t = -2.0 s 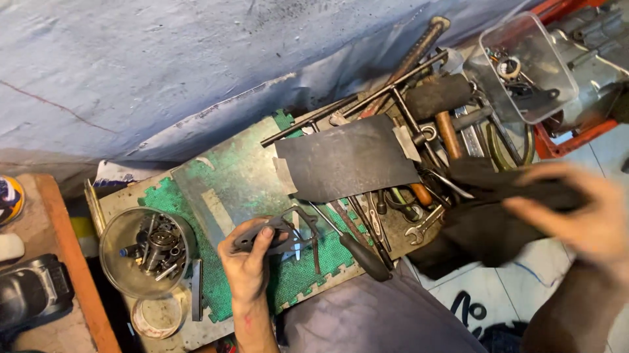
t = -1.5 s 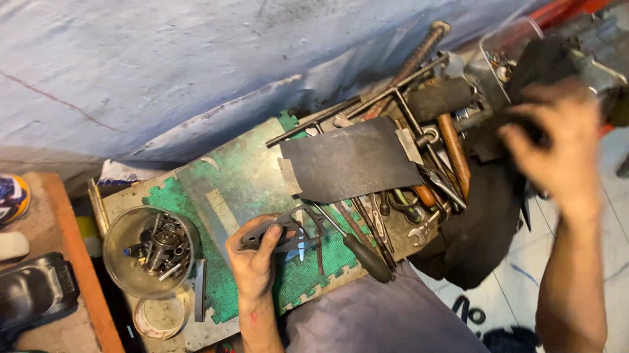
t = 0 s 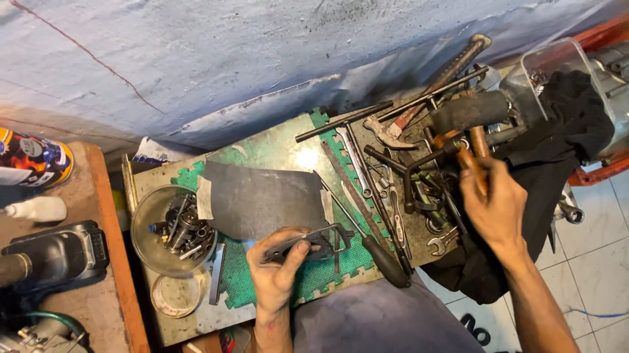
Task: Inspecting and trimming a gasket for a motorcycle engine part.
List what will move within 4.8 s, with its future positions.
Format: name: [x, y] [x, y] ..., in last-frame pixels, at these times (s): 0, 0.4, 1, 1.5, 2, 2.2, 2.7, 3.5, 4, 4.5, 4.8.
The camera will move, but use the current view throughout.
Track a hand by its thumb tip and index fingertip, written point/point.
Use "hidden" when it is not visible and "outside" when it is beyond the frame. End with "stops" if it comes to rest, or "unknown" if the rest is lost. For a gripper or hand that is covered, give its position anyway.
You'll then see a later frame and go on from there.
grey metal cylinder gasket: [310, 244] [295, 232] [287, 244] [278, 225] [279, 226] [277, 226] [280, 227] [285, 246] [279, 238] [279, 232] [282, 233]
orange-handled pliers: [466, 157] [497, 138] [394, 190] [351, 222] [349, 221] [351, 222] [353, 220] [362, 222] [360, 219] [357, 207] [358, 210]
left hand: [307, 243]/[306, 235] [291, 224]/[291, 213] [290, 243]/[295, 227] [287, 228]/[293, 211] [290, 230]/[288, 214] [290, 228]/[287, 214] [293, 233]/[292, 216] [294, 253]/[295, 233] [290, 243]/[292, 224] [289, 227]/[289, 214] [292, 230]/[293, 214]
right hand: [461, 175]/[472, 164] [461, 175]/[476, 172] [401, 232]/[376, 183] [367, 252]/[353, 230] [365, 252]/[359, 231] [364, 250]/[362, 233] [364, 247]/[362, 227] [382, 238]/[379, 221] [390, 236]/[379, 215] [379, 229]/[367, 205] [374, 233]/[364, 208]

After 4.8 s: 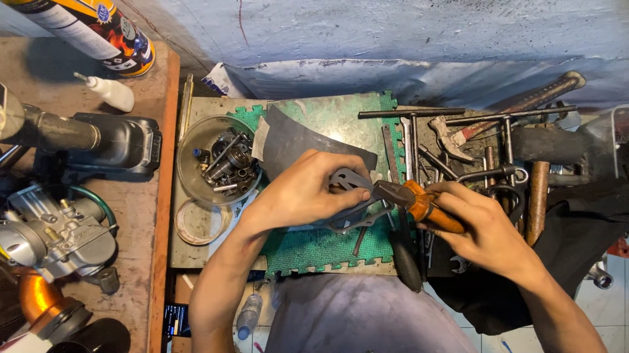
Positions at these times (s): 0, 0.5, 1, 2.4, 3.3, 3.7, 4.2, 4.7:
grey metal cylinder gasket: [352, 196] [361, 190] [335, 182] [361, 183] [345, 187] [346, 188] [353, 166] [348, 182]
orange-handled pliers: [420, 203] [419, 196] [448, 167] [454, 168] [446, 163] [457, 155] [468, 170] [477, 158]
left hand: [365, 197]/[368, 183] [373, 193]/[376, 177] [342, 167]/[341, 158] [336, 175]/[327, 184] [311, 156]/[314, 151] [314, 167]/[313, 150] [368, 195]/[358, 170] [359, 208]/[354, 187]
right hand: [428, 231]/[427, 203] [437, 216]/[429, 175] [444, 192]/[435, 150] [409, 187]/[418, 169] [395, 189]/[408, 161] [399, 182]/[416, 153] [407, 181]/[433, 156] [410, 172]/[429, 145]

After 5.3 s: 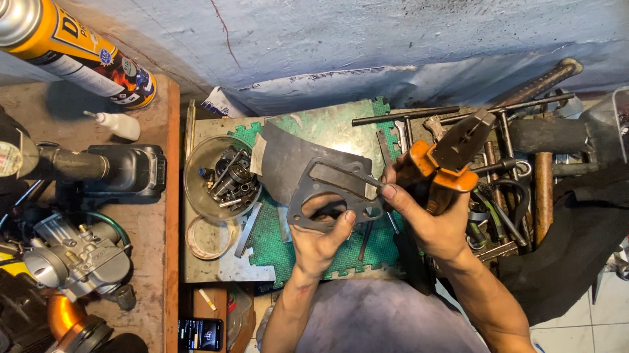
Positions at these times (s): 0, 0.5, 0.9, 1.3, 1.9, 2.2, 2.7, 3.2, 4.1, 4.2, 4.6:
grey metal cylinder gasket: [336, 193] [291, 177] [298, 162] [306, 166] [314, 171] [309, 156] [301, 151] [298, 164] [293, 168] [295, 169] [299, 169]
orange-handled pliers: [445, 167] [405, 204] [361, 221] [363, 219] [363, 220] [360, 213] stops
left hand: [351, 218]/[340, 200] [311, 200]/[294, 180] [317, 189]/[305, 169] [323, 194]/[309, 172] [331, 196]/[318, 177] [330, 180]/[315, 161] [321, 174]/[305, 153] [324, 181]/[306, 163] stops
right hand: [387, 190]/[401, 163] [382, 225]/[381, 196] [351, 241]/[348, 209] [363, 236]/[357, 195] [362, 240]/[357, 201] [351, 228]/[356, 191] [348, 228]/[353, 186] [347, 231]/[353, 183] [348, 234]/[355, 187] stops

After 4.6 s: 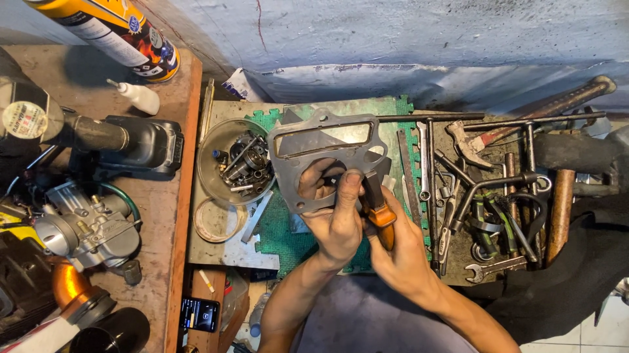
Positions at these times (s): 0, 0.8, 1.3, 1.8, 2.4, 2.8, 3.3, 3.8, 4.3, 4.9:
grey metal cylinder gasket: [326, 161] [329, 158] [328, 151] [328, 130] [349, 171] [376, 193] [355, 185] [352, 185] [366, 189] [358, 195]
orange-handled pliers: [379, 213] [383, 209] [380, 208] [364, 212] [354, 215] [388, 235] stops
left hand: [353, 178]/[333, 160] [356, 173]/[335, 155] [354, 170]/[336, 151] [342, 157]/[326, 126] [339, 175]/[341, 154] [359, 194]/[366, 186] [339, 168]/[342, 159] [340, 170]/[336, 156] [359, 180]/[354, 155] [317, 174]/[327, 185]
right hand: [369, 230]/[379, 186] [375, 230]/[383, 179] [376, 229]/[378, 181] [368, 231]/[367, 196] [360, 230]/[364, 200] [425, 179]/[414, 173] [400, 180]/[398, 175] [396, 185]/[394, 184] [395, 168]/[393, 166] [387, 172]/[386, 171]

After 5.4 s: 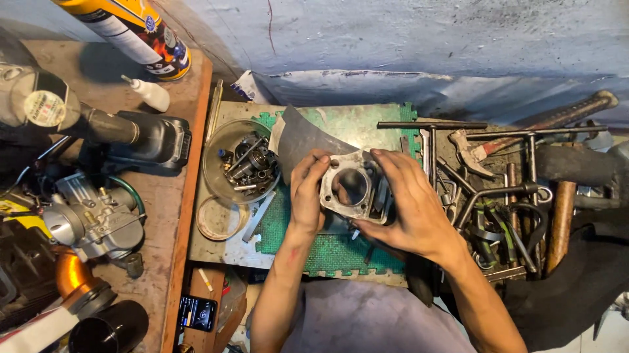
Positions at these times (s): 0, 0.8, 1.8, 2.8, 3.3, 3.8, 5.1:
grey metal cylinder gasket: [354, 185] [364, 173] [369, 162] [322, 189] [340, 191] [323, 194] [350, 152]
orange-handled pliers: [385, 246] [385, 246] [385, 246] [361, 228] [516, 181] [482, 200] [482, 200]
dark sandpaper sheet with taped ends: [307, 142] [307, 142] [307, 142] [307, 142] [307, 142] [339, 159] [499, 140]
left hand: [324, 159]/[333, 164] [369, 218]/[319, 140] [354, 167]/[332, 119] [273, 169]/[333, 136] [283, 174]/[342, 147] [268, 193]/[313, 146] [356, 186]/[355, 135]
right hand: [357, 225]/[376, 152] [374, 226]/[393, 167] [396, 164]/[400, 147] [368, 251]/[370, 211] [500, 204]/[536, 177] [386, 180]/[394, 153] [382, 217]/[372, 205]

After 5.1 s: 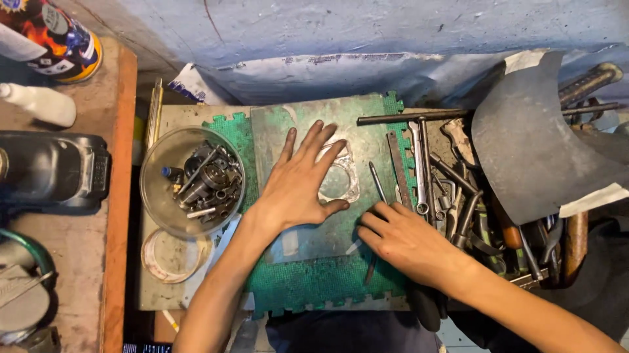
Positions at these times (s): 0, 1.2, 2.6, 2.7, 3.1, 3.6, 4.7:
small thin metal blade: hidden hidden [368, 222] [371, 213] [385, 175] [366, 164] [371, 170]
short dark metal file: [371, 271] [356, 273] [375, 263] stops
left hand: [345, 207]/[340, 140] [340, 205]/[334, 136] [346, 241]/[345, 230] [346, 246]/[348, 234] [359, 206]/[351, 157] [354, 207]/[365, 145] [357, 201]/[359, 141]
right hand: [381, 248]/[366, 232] [364, 251]/[347, 228] [401, 225]/[382, 201] [396, 229]/[384, 213] [407, 194]/[387, 172] [387, 171]/[387, 159] [387, 177]/[386, 153]

